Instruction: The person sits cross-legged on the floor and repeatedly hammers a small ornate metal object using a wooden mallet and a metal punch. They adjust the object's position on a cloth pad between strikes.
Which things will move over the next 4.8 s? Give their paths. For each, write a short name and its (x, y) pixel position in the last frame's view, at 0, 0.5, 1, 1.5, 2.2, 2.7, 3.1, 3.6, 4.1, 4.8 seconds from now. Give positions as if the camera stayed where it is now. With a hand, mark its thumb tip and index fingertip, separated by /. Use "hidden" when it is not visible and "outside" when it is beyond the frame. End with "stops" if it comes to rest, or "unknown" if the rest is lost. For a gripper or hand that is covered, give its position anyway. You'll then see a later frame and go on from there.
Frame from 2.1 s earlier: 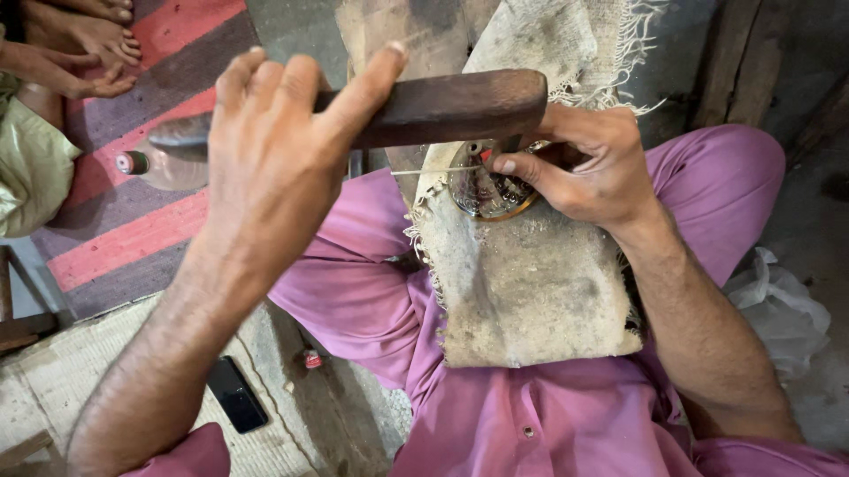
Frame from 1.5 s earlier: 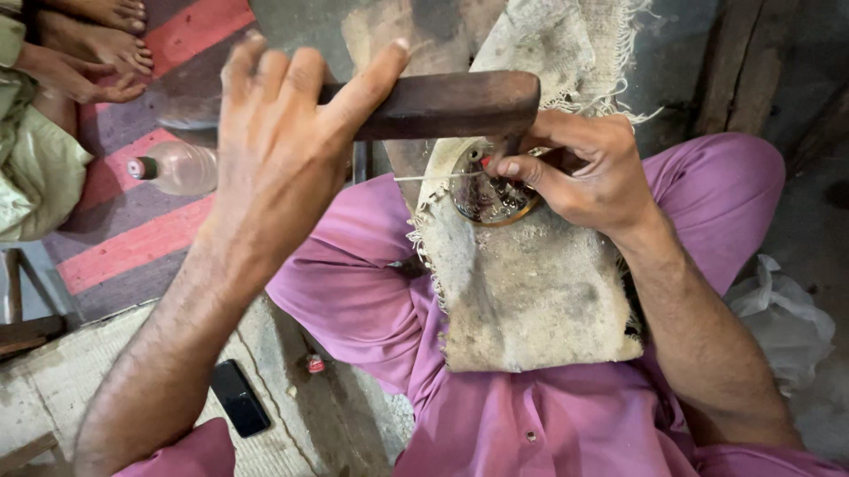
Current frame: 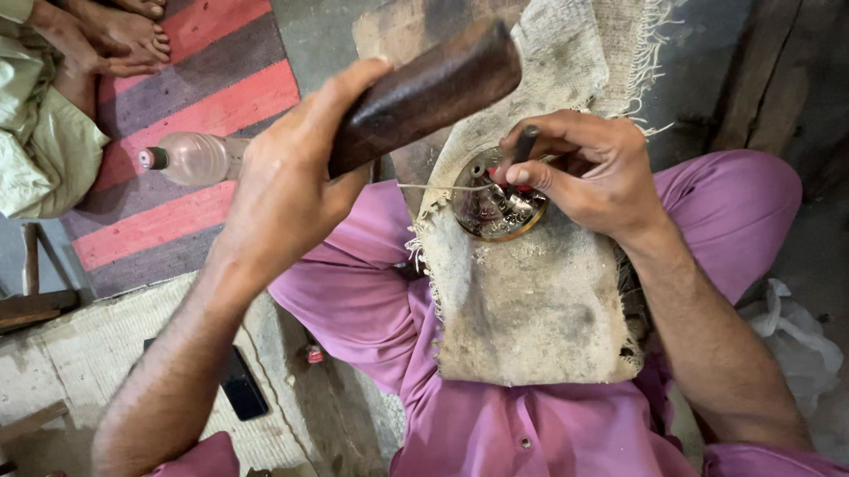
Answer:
dark wooden mallet: (374, 127) (389, 119) (393, 110) (394, 91) (411, 45) (369, 99) (364, 249) (377, 396) (377, 396) (369, 333)
dark metal punch: (519, 154) (516, 157) (519, 157) (517, 153) (520, 144) (514, 145) (714, 188) (680, 229) (656, 260) (498, 191)
ornate brass cone: (499, 197) (499, 197) (499, 197) (499, 197) (499, 197) (499, 197) (499, 197) (519, 193) (511, 204) (487, 213)
left hand: (371, 154)/(374, 64) (359, 146)/(394, 56) (336, 124)/(390, 63) (338, 111)/(398, 45) (374, 127)/outside (323, 119)/(387, 48) (378, 282)/(364, 226) (558, 236)/(479, 153) (503, 265)/(506, 173) (402, 344)/(390, 288)
right hand: (516, 172)/(513, 144) (515, 174)/(513, 148) (514, 178)/(512, 149) (516, 173)/(511, 151) (515, 162)/(511, 133) (517, 159)/(507, 142) (690, 188)/(688, 178) outside (643, 273)/(632, 253) (485, 200)/(486, 168)

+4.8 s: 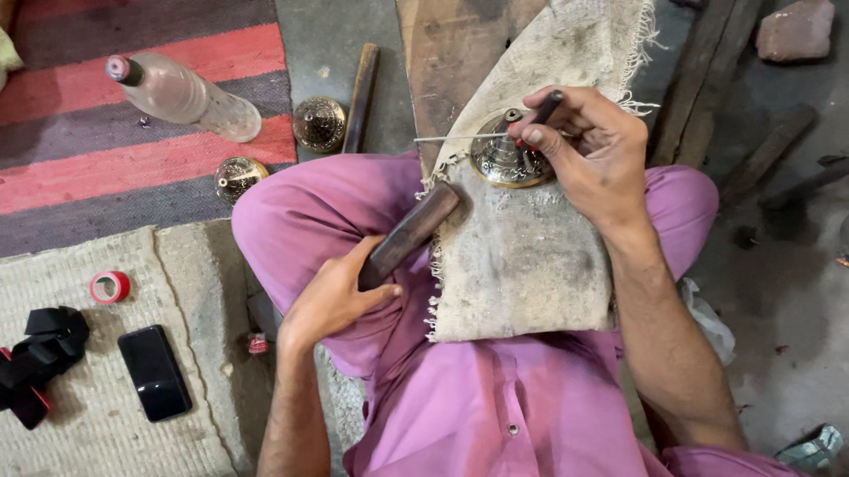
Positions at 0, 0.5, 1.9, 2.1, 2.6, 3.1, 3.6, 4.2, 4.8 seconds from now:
dark wooden mallet: (387, 258) (374, 161) (413, 89) (421, 77) (396, 83) (408, 64) (445, 79) (444, 57) (443, 42)
left hand: (400, 291)/(388, 239) (396, 199)/(370, 139) (393, 119)/(430, 24) (389, 116)/(427, 15) (365, 74)/(439, 20) (388, 71)/(446, 20) (392, 120)/(422, 26) (377, 85)/(453, 16) (396, 62)/(466, 4)
right hand: (525, 129)/(530, 99) (521, 132)/(527, 109) (523, 134)/(531, 113) (522, 133)/(529, 109) (524, 133)/(528, 116) (525, 135)/(530, 122) (532, 132)/(536, 105) (531, 130)/(540, 111) (529, 133)/(538, 114)

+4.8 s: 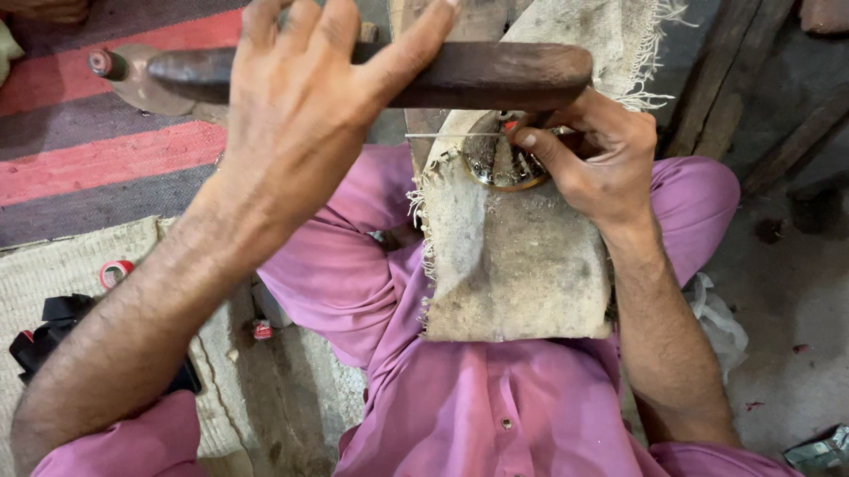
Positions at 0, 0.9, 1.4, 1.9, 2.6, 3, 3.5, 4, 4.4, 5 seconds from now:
dark wooden mallet: (374, 76) (433, 29) (466, 15) (354, 41) (460, 13) (450, 44) (443, 47) (438, 22) (438, 4) outside
dark metal punch: (532, 122) (541, 120) (546, 113) (555, 98) (548, 108) (544, 114) (542, 117) (544, 111) (545, 111) (551, 102)
left hand: (370, 63)/(437, 2) (374, 46)/outside (411, 79)/outside (354, 33)/outside (395, 84)/outside (375, 80)/outside (371, 66)/outside (387, 44)/outside (383, 19)/outside (422, 61)/outside
right hand: (523, 132)/(533, 111) (525, 132)/(531, 101) (532, 123)/(538, 95) (540, 110)/(542, 88) (536, 118)/(540, 97) (532, 124)/(539, 97) (529, 128)/(534, 102) (531, 127)/(537, 97) (536, 122)/(536, 98) (540, 114)/(545, 88)

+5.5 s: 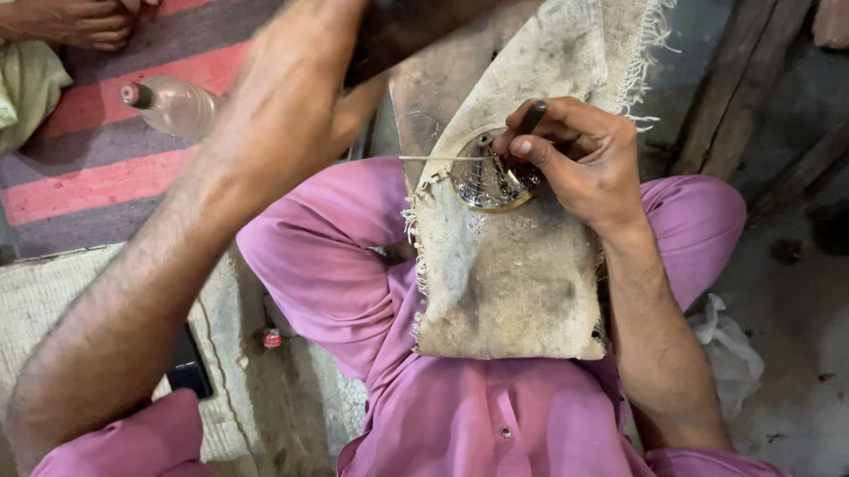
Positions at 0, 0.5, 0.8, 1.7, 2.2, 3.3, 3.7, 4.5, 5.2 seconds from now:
dark wooden mallet: (387, 33) (373, 226) (367, 251) (351, 318) (351, 318) (317, 225) (282, 164) (305, 165) (280, 146)
dark metal punch: (525, 129) (591, 92) (633, 83) (646, 80) (654, 73) (483, 161) (487, 161) stops
ornate brass cone: (494, 172) (494, 172) (494, 172) (506, 161) (506, 157) (490, 174) stops
left hand: (375, 68)/outside (382, 259)/(379, 204) (448, 233)/(410, 163) (507, 215)/(509, 118) (514, 211)/(489, 101) (361, 247)/(330, 193) (320, 159)/(313, 81) (324, 141)/(345, 77) (319, 131)/(338, 67)
right hand: (517, 141)/(515, 119) (595, 89)/(597, 69) (629, 78)/(638, 63) (650, 70)/(658, 58) (654, 67)/(664, 56) (472, 167)/(480, 143) (477, 160)/(483, 145) (480, 162)/(486, 143) (481, 165)/(489, 141)

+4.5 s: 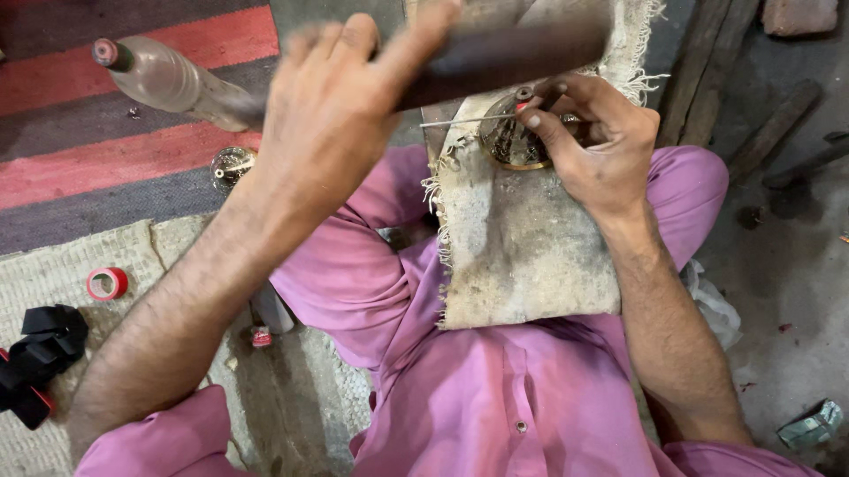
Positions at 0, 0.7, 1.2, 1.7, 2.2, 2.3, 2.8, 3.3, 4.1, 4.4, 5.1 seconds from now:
dark wooden mallet: (424, 74) (409, 49) (444, 42) (415, 50) (449, 19) (461, 7) (440, 38) (468, 16) (469, 10) outside (470, 6)
dark metal punch: (544, 106) (543, 106) (552, 99) (560, 90) (554, 97) (556, 97) (551, 100) (553, 96) (563, 85) (559, 90) (561, 79)
left hand: (389, 80)/outside (391, 65)/outside (392, 82)/(432, 5) (367, 70)/(424, 1) (402, 73)/outside (410, 78)/outside (413, 48)/outside (421, 58)/outside (400, 59)/outside (428, 2)/outside (411, 70)/outside
right hand: (530, 109)/(539, 88) (531, 111)/(539, 88) (538, 107)/(549, 87) (547, 98)/(551, 80) (541, 104)/(548, 79) (541, 105)/(549, 82) (539, 105)/(546, 84) (540, 101)/(547, 72) (550, 93)/(557, 71) (548, 99)/(554, 81) (553, 94)/(559, 64)

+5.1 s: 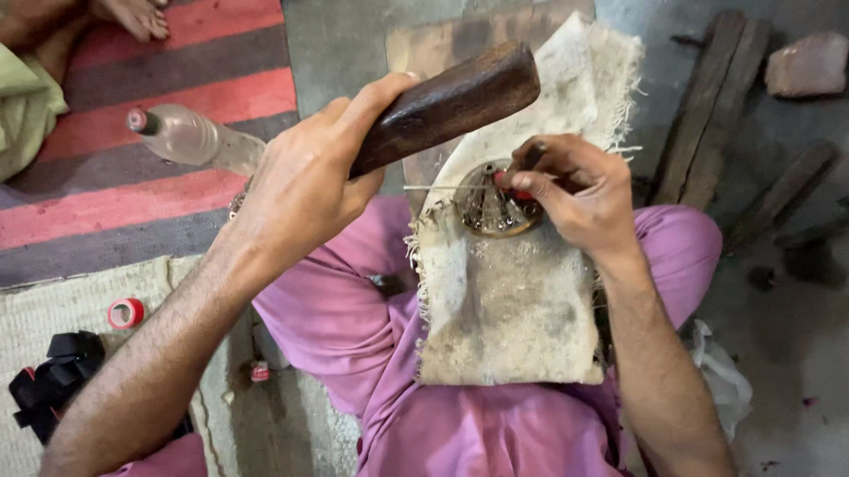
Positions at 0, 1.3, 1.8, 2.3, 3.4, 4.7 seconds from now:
dark wooden mallet: (398, 130) (431, 104) (395, 118) (392, 113) (397, 132) (395, 293)
dark metal punch: (527, 163) (527, 169) (527, 166) (533, 162) (522, 161) (633, 115)
left hand: (373, 161)/(399, 73) (382, 131)/(440, 63) (384, 112)/(448, 49) (371, 121)/(436, 53) (378, 129)/(432, 64) (489, 241)/(508, 154)
right hand: (520, 176)/(524, 149) (517, 183)/(521, 154) (520, 178)/(519, 153) (522, 172)/(522, 150) (518, 171)/(517, 151) (640, 106)/(649, 93)

